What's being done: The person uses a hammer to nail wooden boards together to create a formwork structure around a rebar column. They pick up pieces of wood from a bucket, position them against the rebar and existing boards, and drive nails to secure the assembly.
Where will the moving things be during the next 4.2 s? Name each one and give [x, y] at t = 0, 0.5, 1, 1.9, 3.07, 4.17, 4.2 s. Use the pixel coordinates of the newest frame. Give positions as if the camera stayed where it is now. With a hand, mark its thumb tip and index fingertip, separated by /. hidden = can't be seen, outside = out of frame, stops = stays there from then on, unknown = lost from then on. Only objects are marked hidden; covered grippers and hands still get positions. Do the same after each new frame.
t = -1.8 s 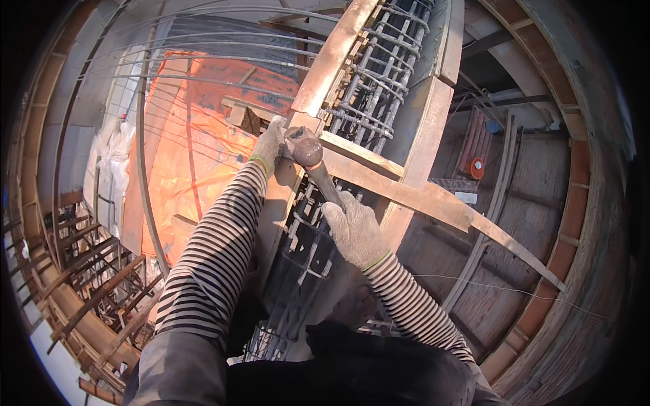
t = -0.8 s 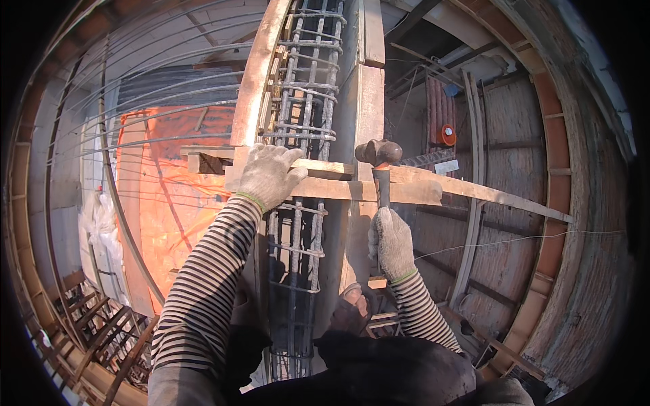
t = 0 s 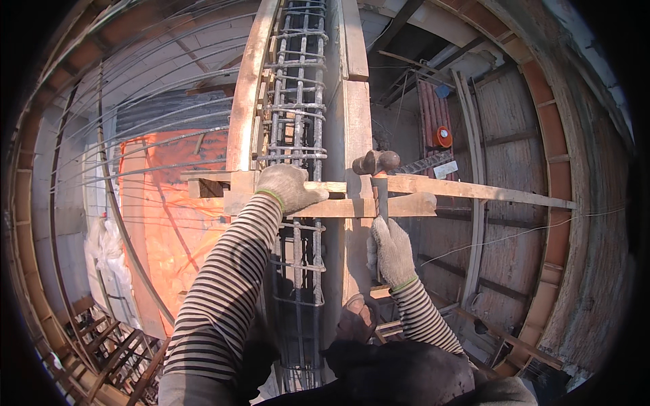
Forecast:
hammer with orange and black handle: [380, 186] [369, 208] [366, 205] [380, 203] [436, 349] [579, 323] [587, 319]
left hand: [322, 193]/[297, 188] [310, 224]/[303, 182] [309, 215]/[305, 176] [310, 222]/[299, 178] [211, 366]/[186, 342] unknown
right hand: [378, 221]/[373, 236] [367, 240]/[369, 249] [364, 241]/[368, 245] [373, 238]/[377, 240] [431, 379]/[439, 379] unknown

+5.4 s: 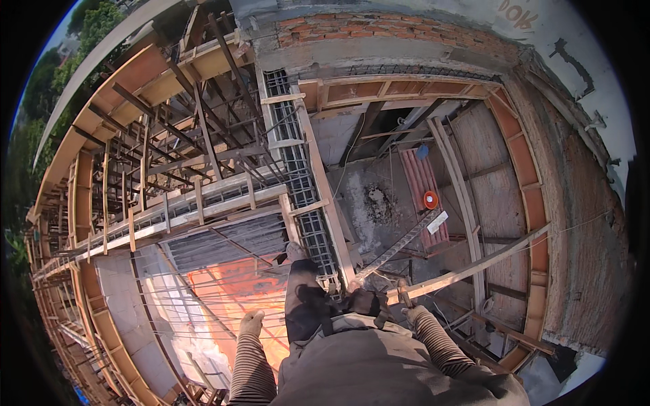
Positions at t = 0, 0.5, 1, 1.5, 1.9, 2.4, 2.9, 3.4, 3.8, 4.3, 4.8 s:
hammer with orange and black handle: [404, 294] [395, 260] [337, 150] [313, 142] [324, 148] [337, 147] [322, 149] [353, 185] [339, 303] [271, 297] hidden
steel crowbar: [283, 119] [283, 119] [283, 119] [283, 119] [283, 119] [287, 116] [294, 104] [332, 116] [330, 133] stops
left hand: [262, 314]/[261, 315] [255, 179]/[245, 177] [257, 160]/[248, 161] [277, 130]/[270, 130] [278, 142]/[274, 139] [273, 134]/[270, 130] [287, 126]/[281, 130] [309, 141]/[306, 145] [304, 150]/[295, 150] [311, 143]/[300, 142] [311, 145]/[300, 143]
right hand: [401, 312]/[407, 312] [388, 280]/[388, 285] [330, 163]/[334, 170] [303, 150]/[310, 156] [301, 155]/[308, 154] [304, 156]/[308, 154] [301, 156]/[306, 156] [341, 186]/[344, 201] [322, 303]/[321, 318] [253, 297]/[248, 311] [242, 316]/[235, 327]

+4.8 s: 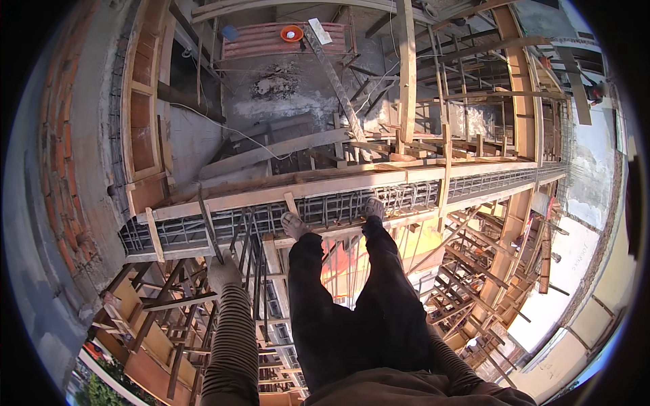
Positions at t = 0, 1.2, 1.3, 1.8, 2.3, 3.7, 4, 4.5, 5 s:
hammer with orange and black handle: hidden [435, 238] [438, 238] [443, 284] hidden [466, 271] [481, 259] [501, 241] [504, 201]
steel crowbar: [210, 228] [195, 224] [187, 227] [203, 230] [276, 187] [364, 231] [356, 233] [395, 189] [459, 180]
left hand: [229, 250]/[226, 260] [208, 254]/[207, 259] [203, 256]/[202, 259] [210, 253]/[199, 260] [272, 229]/[256, 234] [365, 261]/[360, 262] [357, 258]/[351, 262] [396, 218]/[387, 225] [463, 214]/[455, 222]
right hand: [413, 328]/[420, 331] [440, 256]/[448, 256] [443, 258]/[450, 260] [442, 300]/[444, 306] [443, 295]/[444, 301] [467, 284]/[467, 292] [472, 287]/[472, 294] [498, 250]/[500, 255] [507, 211]/[507, 217]

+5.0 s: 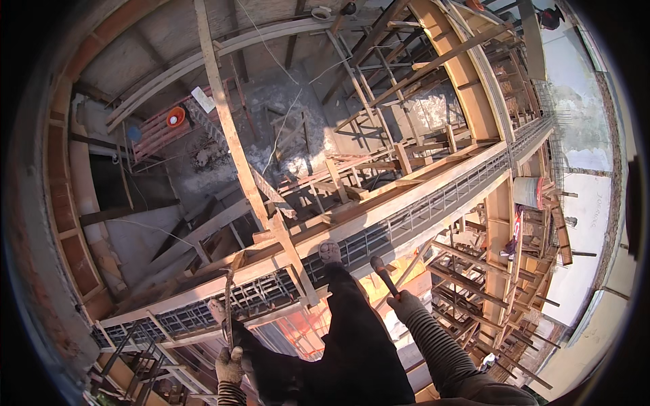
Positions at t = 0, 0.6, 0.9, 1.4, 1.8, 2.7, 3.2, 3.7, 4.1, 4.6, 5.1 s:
hammer with orange and black handle: [386, 278] [396, 331] [372, 361] [387, 338] [436, 308] [446, 301] [488, 266] [516, 236] [542, 207] [541, 184] [517, 165]
steel crowbar: [229, 304] [249, 308] [217, 337] [191, 258] [303, 173] [351, 172] [418, 120] [452, 133] [471, 128] [503, 120] [485, 151]
left hand: [238, 349]/[237, 356] [261, 347]/[259, 354] [235, 356]/[231, 356] [219, 305]/[214, 308] [342, 221]/[321, 227] [392, 195]/[369, 183] [481, 141]/[468, 137] [506, 147]/[492, 139] [515, 134]/[505, 127] [537, 126]/[529, 119] [511, 150]/[505, 146]
right hand: [387, 300]/[399, 302] [390, 346]/[397, 356] [368, 374]/[371, 384] [383, 351]/[379, 360] [432, 320]/[424, 334] [445, 307]/[437, 318] [492, 277]/[483, 287] [520, 242]/[515, 253] [542, 206]/[540, 212] [544, 186]/[541, 193] [520, 168]/[518, 173]

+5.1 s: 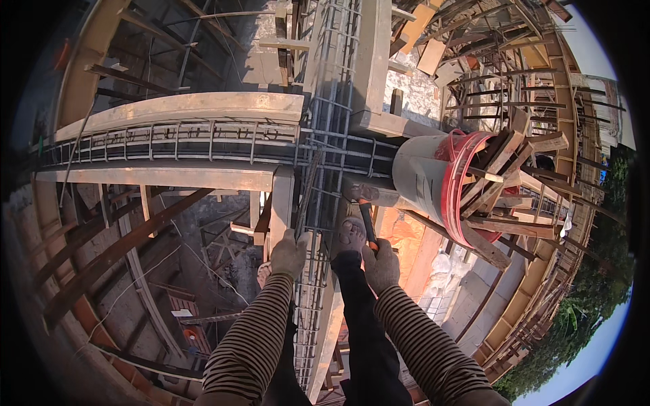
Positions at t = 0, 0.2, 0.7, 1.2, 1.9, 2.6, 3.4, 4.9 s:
hammer with orange and black handle: [366, 215] [363, 173] [352, 158] [352, 168] [352, 168] hidden hidden hidden
steel crowbar: [307, 193] [320, 168] [320, 179] [328, 192] [328, 192] hidden hidden hidden
left hand: [306, 237]/[293, 237] [320, 206]/[308, 209] [317, 218]/[307, 211] [302, 287]/[293, 281] [272, 376]/[270, 374] [212, 386]/[218, 386] outside [71, 283]/[80, 285]
right hand: [367, 249]/[377, 247] [363, 203]/[372, 201] [345, 183]/[356, 182] [358, 213]/[368, 208] [415, 267]/[422, 263] [529, 253]/[533, 239] outside unknown

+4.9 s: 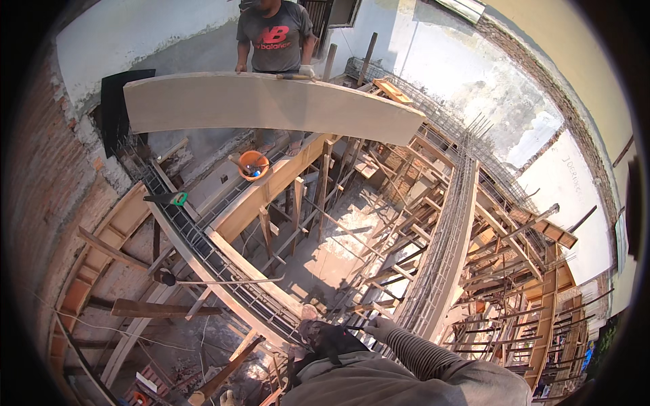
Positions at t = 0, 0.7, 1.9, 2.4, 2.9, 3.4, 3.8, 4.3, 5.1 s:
small orange bucket with tools: [253, 164] [253, 164] [253, 164] [253, 164] [253, 164] [252, 168] [251, 169] [227, 179] [198, 236]
left hand: [232, 386]/[230, 388] [200, 400]/[188, 404] [175, 313]/[176, 314] [176, 310]/[177, 314] [224, 256]/[230, 256] [226, 256]/[232, 255] [219, 266]/[225, 270] [213, 300]/[216, 310] [219, 398]/outside
right hand: [364, 330]/[371, 329] [380, 359]/[390, 365] [316, 260]/[319, 278] [257, 263]/[269, 273] [258, 202]/[263, 206] [257, 182]/[260, 180] [256, 166]/[264, 168] [234, 170]/[243, 172] [198, 212]/[205, 213]

